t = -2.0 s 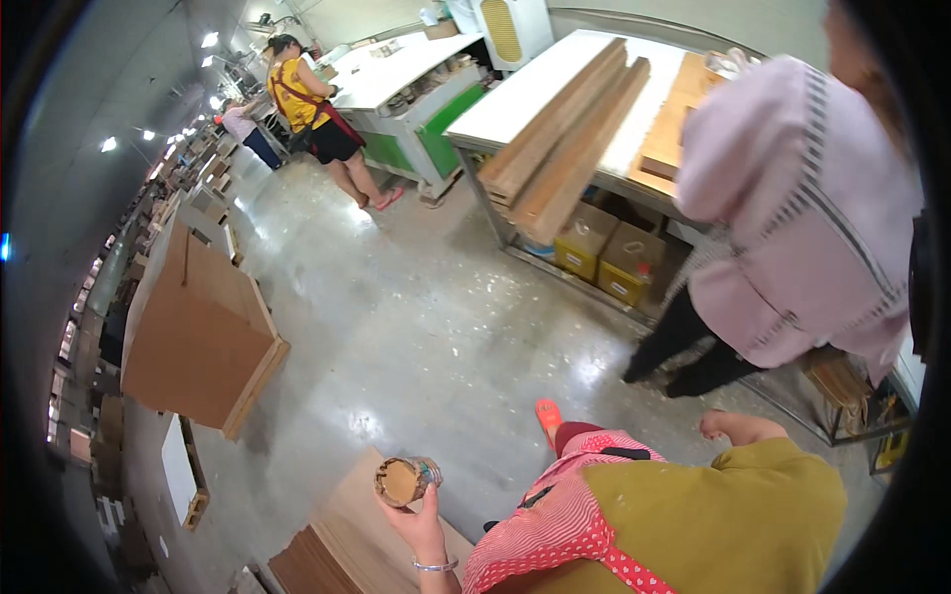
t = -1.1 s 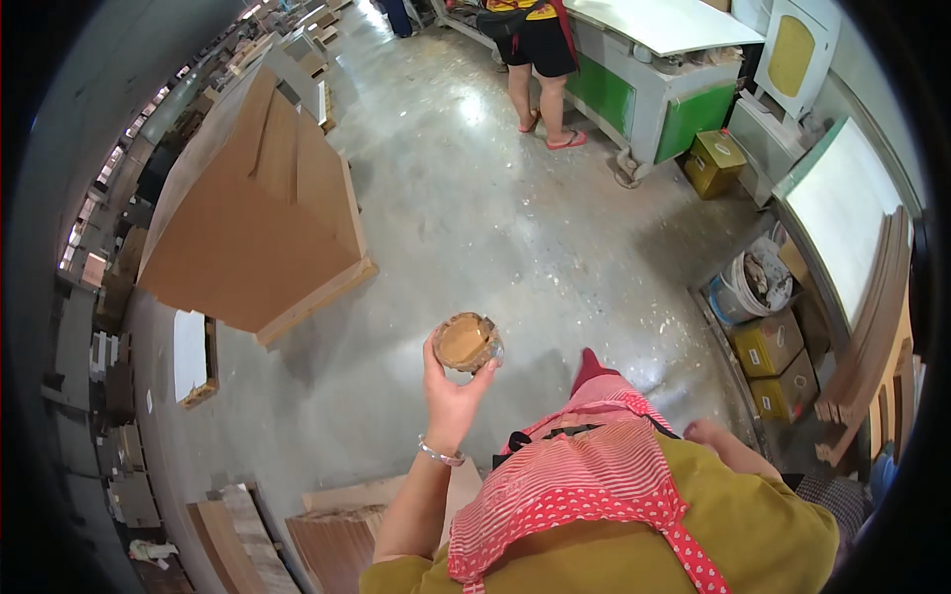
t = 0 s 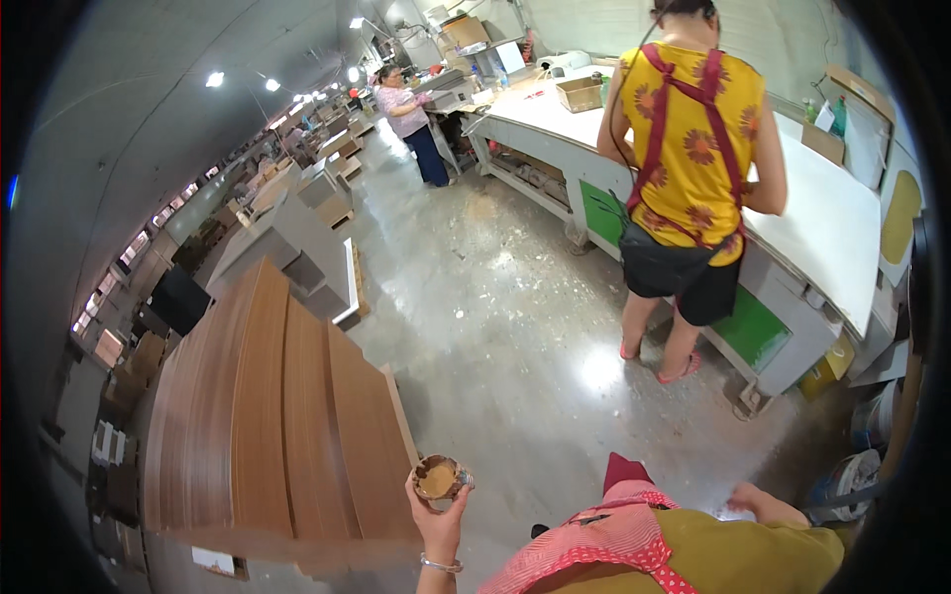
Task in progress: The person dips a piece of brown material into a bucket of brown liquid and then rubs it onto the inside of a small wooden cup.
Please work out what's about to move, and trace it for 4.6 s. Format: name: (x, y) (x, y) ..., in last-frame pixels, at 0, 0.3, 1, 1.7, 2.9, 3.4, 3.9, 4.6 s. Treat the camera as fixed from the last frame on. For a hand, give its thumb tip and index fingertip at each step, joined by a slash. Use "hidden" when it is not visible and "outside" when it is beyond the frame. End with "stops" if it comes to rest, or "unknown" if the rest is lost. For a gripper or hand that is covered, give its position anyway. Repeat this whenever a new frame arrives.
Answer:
small cut plastic cup of brown paste: (440, 478) (393, 366) (346, 248) (331, 202) (329, 167) (332, 156) (334, 146) (338, 137)
left hand: (467, 490)/(424, 468) (417, 372)/(384, 357) (350, 247)/(336, 240) (337, 203)/(326, 201) (333, 167)/(327, 167) (336, 156)/(330, 156) (338, 146)/(334, 146) (340, 137)/(336, 137)
right hand: (723, 506)/(728, 508) (666, 427)/(667, 428) (529, 308)/(534, 314) (416, 226)/(423, 231) (403, 195)/(405, 198) (387, 172)/(389, 174) (388, 169)/(390, 171) (375, 143)/(375, 144)

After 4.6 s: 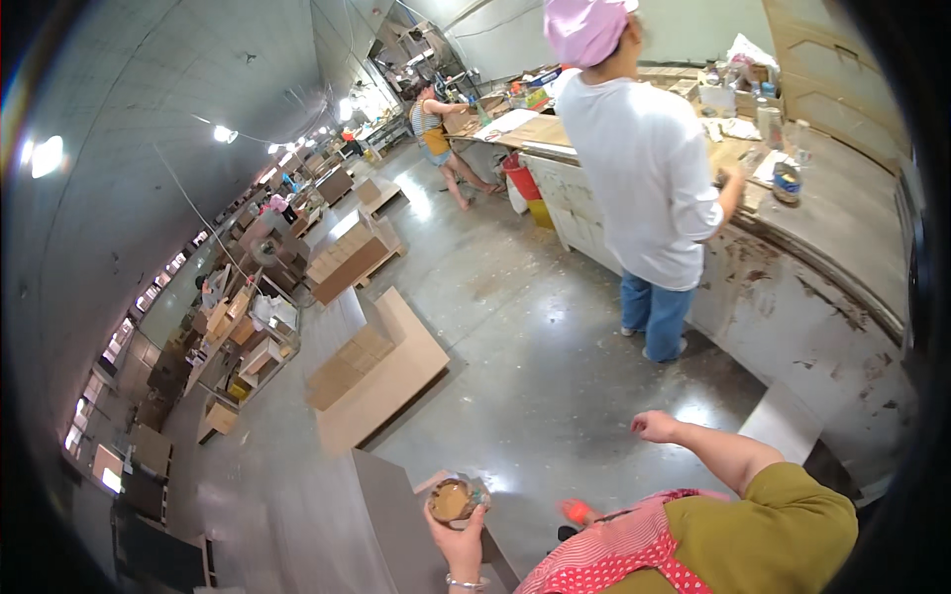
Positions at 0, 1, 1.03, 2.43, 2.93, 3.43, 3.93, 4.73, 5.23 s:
small cut plastic cup of brown paste: (455, 500) (388, 252) (388, 247) (366, 189) (365, 180) (365, 170) (363, 165) (368, 152) (373, 144)
left hand: (482, 508)/(439, 494) (397, 254)/(382, 251) (397, 249)/(382, 246) (372, 188)/(364, 190) (368, 180)/(361, 182) (368, 169)/(362, 171) (367, 165)/(362, 165) (371, 152)/(368, 152) (375, 144)/(372, 145)
right hand: (641, 434)/(631, 431) (503, 271)/(499, 273) (504, 271)/(501, 273) (479, 209)/(483, 210) (416, 185)/(419, 185) (447, 194)/(450, 195) (399, 181)/(399, 183) (404, 161)/(404, 163) (424, 158)/(424, 159)

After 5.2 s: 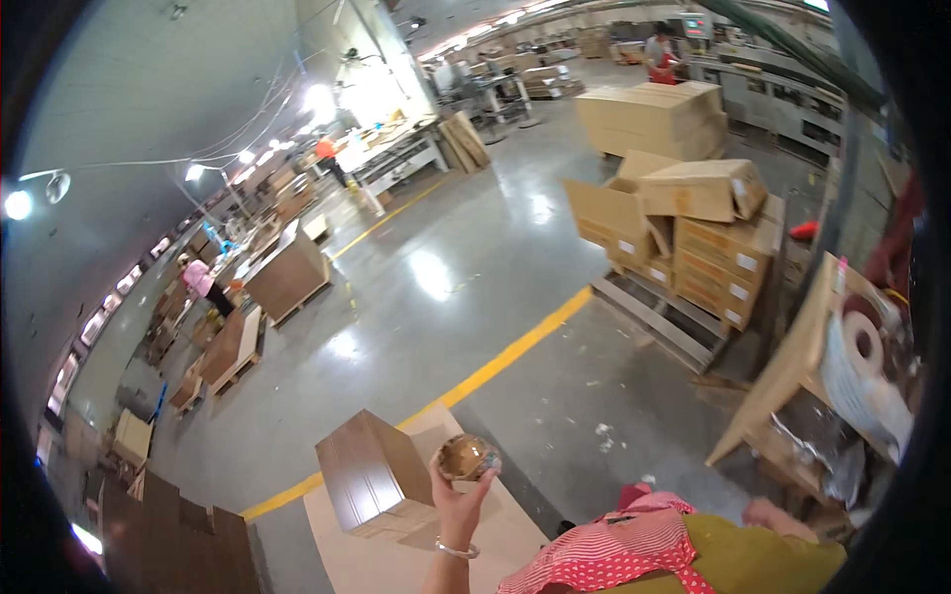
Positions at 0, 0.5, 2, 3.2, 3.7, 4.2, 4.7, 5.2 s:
small cut plastic cup of brown paste: (467, 459) (396, 339) (333, 220) (315, 197) (307, 194) (305, 191) (302, 190) (308, 181)
left hand: (490, 473)/(449, 448) (415, 337)/(390, 335) (341, 219)/(332, 221) (319, 196)/(314, 197) (311, 194)/(306, 194) (308, 191)/(303, 191) (304, 190)/(300, 190) (310, 181)/(307, 181)
right hand: (742, 515)/(741, 520) (599, 332)/(601, 334) (462, 266)/(466, 268) (410, 227)/(412, 229) (348, 202)/(348, 203) (335, 187)/(336, 189) (328, 187)/(329, 188) (330, 179)/(331, 180)

